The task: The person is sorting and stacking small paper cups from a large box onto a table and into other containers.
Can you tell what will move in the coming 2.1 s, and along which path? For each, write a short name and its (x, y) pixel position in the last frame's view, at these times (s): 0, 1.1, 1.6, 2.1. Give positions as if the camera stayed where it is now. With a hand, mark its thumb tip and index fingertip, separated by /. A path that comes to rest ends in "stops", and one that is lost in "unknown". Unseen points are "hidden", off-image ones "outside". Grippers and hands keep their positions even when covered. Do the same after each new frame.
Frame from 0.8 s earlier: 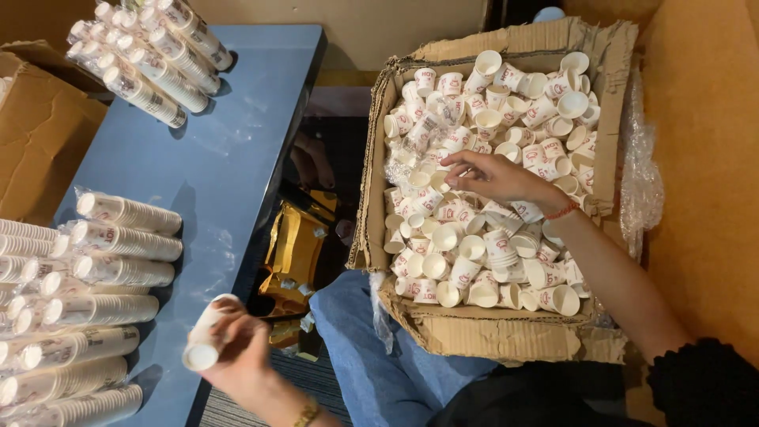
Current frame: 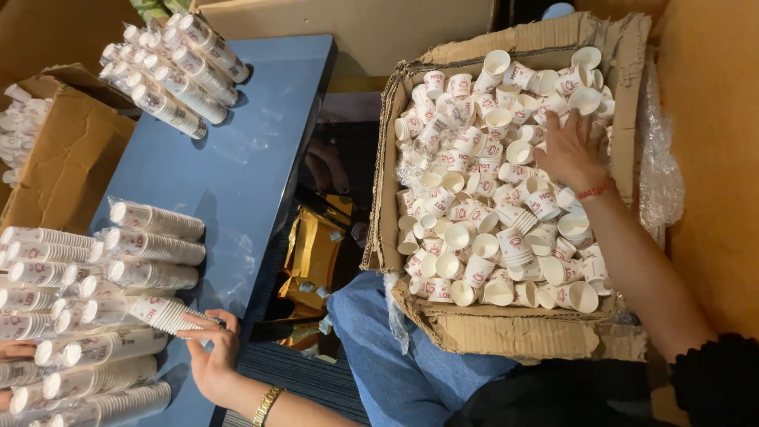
stack of white paper cups with red print: (168, 316) (164, 335) (165, 412) (186, 409)
left hand: (84, 380)/(117, 366) (69, 287)/(73, 333) (169, 415)/outside (204, 401)/(152, 424)

